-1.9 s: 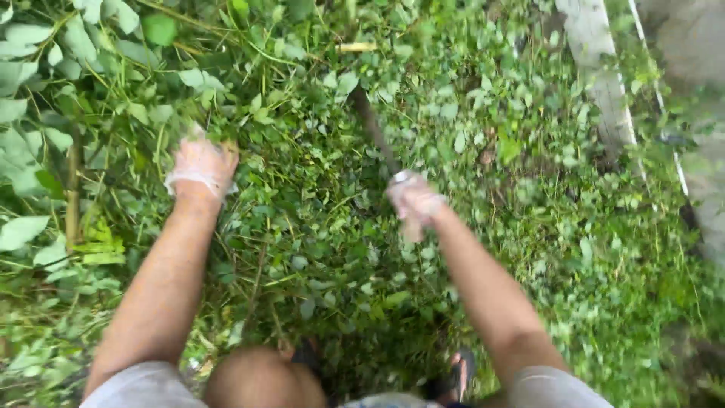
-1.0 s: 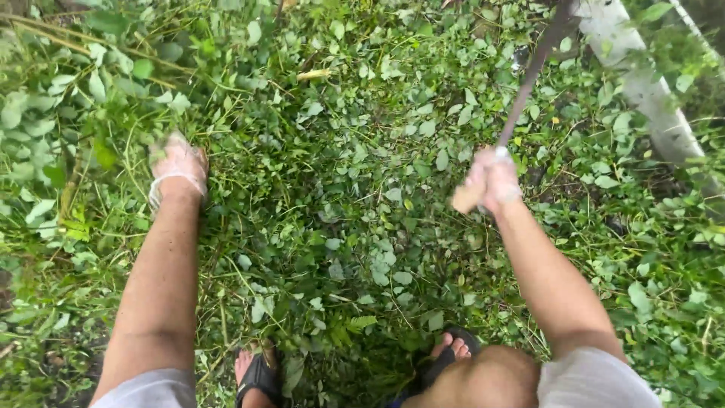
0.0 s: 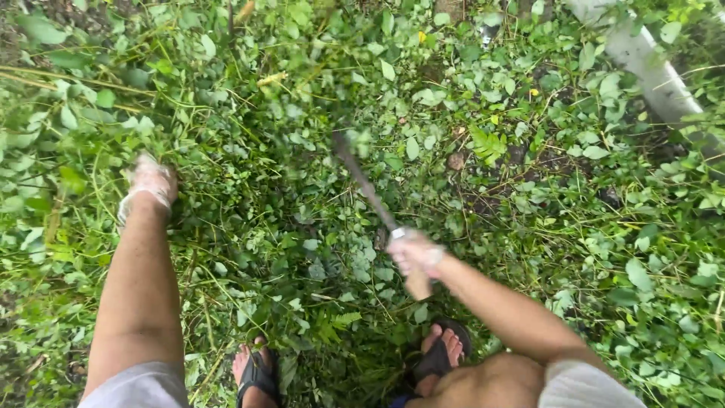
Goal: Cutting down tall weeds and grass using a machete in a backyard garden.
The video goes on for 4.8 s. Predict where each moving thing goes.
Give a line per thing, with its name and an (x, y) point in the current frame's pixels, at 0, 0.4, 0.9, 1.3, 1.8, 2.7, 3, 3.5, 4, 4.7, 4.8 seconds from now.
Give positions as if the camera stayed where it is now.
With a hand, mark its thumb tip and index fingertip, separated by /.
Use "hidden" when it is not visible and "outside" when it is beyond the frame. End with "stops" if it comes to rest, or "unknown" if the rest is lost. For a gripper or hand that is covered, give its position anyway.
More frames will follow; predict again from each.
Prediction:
machete with wooden handle: (377, 204) (433, 145) (449, 118) (367, 208) (339, 215) (428, 126) (370, 230) (388, 42) (293, 106) (301, 97) (296, 37)
bunch of cut leafy weeds: (134, 138) (141, 131) (135, 139) (133, 137) (134, 136) (139, 137) (139, 141) (142, 139) (156, 140) (158, 147) (158, 148)
left hand: (166, 176)/(147, 172) (178, 173)/(150, 163) (180, 172)/(149, 165) (179, 171)/(151, 160) (178, 172)/(150, 161) (188, 174)/(171, 163) (179, 178)/(164, 170) (185, 168)/(168, 159) (204, 166)/(196, 162) stops
right hand: (390, 251)/(393, 248) (413, 179)/(417, 186) (428, 186)/(433, 186) (383, 247)/(388, 245) (352, 242)/(356, 243) (418, 188)/(422, 186) (389, 236)/(388, 228) (362, 102)/(368, 92) (324, 166)/(327, 155) (319, 153)/(332, 131) (287, 99)/(299, 81)

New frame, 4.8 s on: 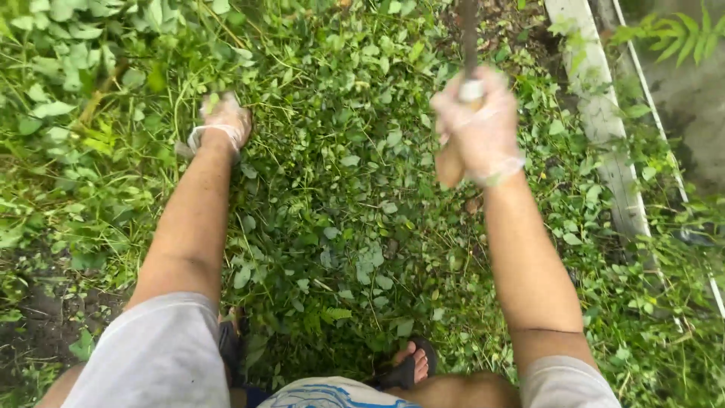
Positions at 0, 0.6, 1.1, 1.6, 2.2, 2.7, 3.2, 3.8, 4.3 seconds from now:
machete with wooden handle: (469, 57) (377, 100) (351, 153) (500, 53) (451, 81) (407, 146) (521, 91) (521, 96) (405, 131)
left hand: (249, 114)/(239, 108) (246, 112)/(235, 106) (248, 110)/(235, 102) (243, 103)/(231, 97) (236, 102)/(227, 100) (235, 96)/(227, 94) (251, 115)/(235, 109) (246, 106)/(230, 101) (245, 100)/(223, 88)
right hand: (430, 99)/(446, 90) (370, 149)/(378, 145) (361, 188)/(362, 190) (423, 82)/(424, 82) (418, 121)/(423, 120) (396, 173)/(397, 170) (452, 109)/(453, 112) (466, 126)/(470, 129) (411, 200)/(414, 197)

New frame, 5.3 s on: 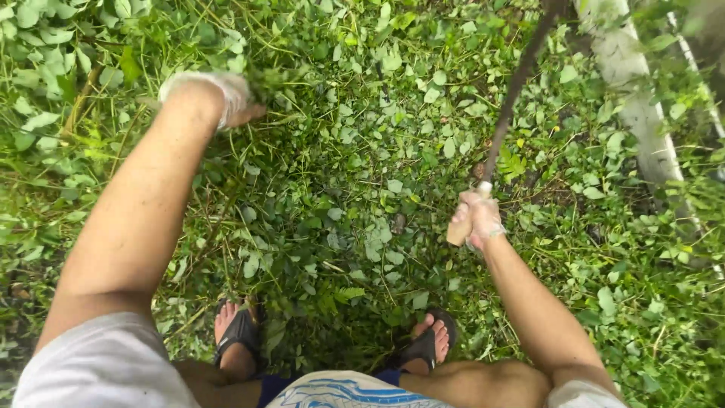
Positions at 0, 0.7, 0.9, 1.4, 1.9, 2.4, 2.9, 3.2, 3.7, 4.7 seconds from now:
machete with wooden handle: (505, 117) (459, 152) (462, 149) (455, 173) (497, 139) (433, 143) (362, 199) (512, 85) (374, 127) (542, 78)
bunch of cut leafy weeds: (193, 79) (193, 79) (193, 79) (225, 85) (182, 85) (107, 93) (108, 87) (99, 90) (105, 60) (188, 77)
left hand: (268, 111)/(234, 94) (354, 80)/(357, 88) (348, 77)/(353, 75) (298, 133)/(272, 95) (230, 125)/(204, 114) (89, 124)/(42, 127) (92, 113)/(61, 120) (92, 120)/(61, 114) (140, 109)/(75, 115) (267, 151)/(242, 95)
right hand: (459, 195)/(463, 196) (446, 217)/(453, 207) (452, 211)/(457, 207) (447, 220)/(427, 223) (450, 196)/(458, 199) (437, 211)/(443, 219) (372, 235)/(377, 234) (451, 124)/(460, 144) (397, 191)/(397, 190) (467, 120)/(473, 122)

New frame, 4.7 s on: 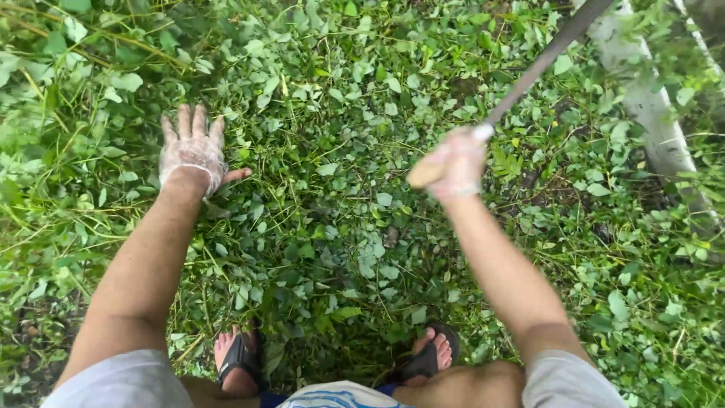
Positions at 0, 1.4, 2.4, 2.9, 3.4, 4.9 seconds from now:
machete with wooden handle: (519, 88) (416, 151) (451, 155) (369, 212) (345, 216) (477, 90)
left hand: (246, 174)/(218, 120) (254, 166)/(225, 116) (179, 157)/(101, 91) (181, 154)/(106, 94) (182, 110)/(95, 54) (106, 161)/(19, 134)
right hand: (444, 134)/(451, 137) (405, 202)/(409, 205) (451, 223)/(453, 221) (378, 250)/(376, 246) (375, 263)/(373, 262) (432, 162)/(443, 174)

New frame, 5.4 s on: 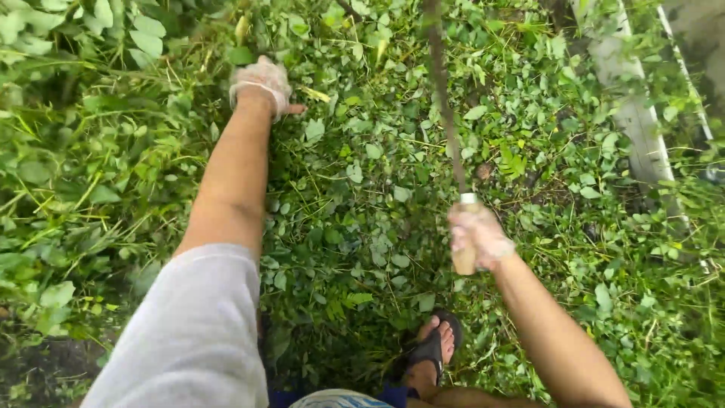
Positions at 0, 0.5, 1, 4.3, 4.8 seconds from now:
machete with wooden handle: (451, 136) (384, 189) (353, 206) (323, 136) (450, 104)
bunch of cut leafy weeds: (232, 68) (223, 68) (204, 62) (73, 115) (159, 67)
left hand: (306, 115)/(275, 86) (260, 116)/(251, 93) (242, 112)/(246, 63) outside (337, 94)/outside
right hand: (446, 215)/(448, 214) (387, 230)/(389, 229) (376, 248)/(371, 243) (354, 206)/(354, 205) (459, 186)/(462, 182)

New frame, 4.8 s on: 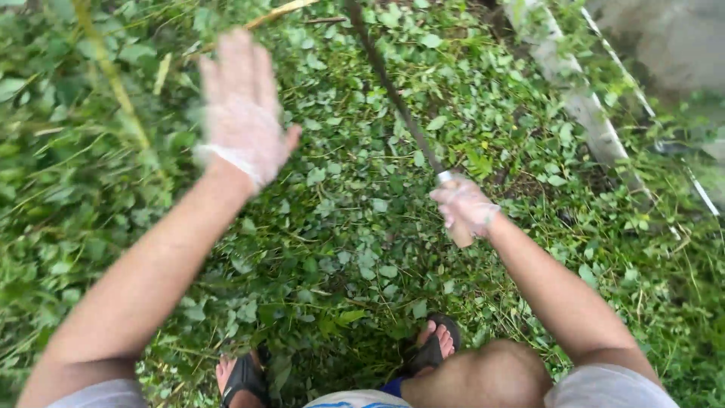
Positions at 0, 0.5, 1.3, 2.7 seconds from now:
machete with wooden handle: (408, 119) (420, 191) (380, 191) (383, 182)
bunch of cut leafy weeds: (125, 125) (125, 125) (271, 40) hidden
left hand: (298, 125)/(255, 42) (329, 128)/(291, 80) (266, 43)/(240, 63) unknown
right hand: (429, 193)/(432, 189) (436, 222)/(437, 224) (413, 240)/(417, 240) (414, 249)/(415, 237)

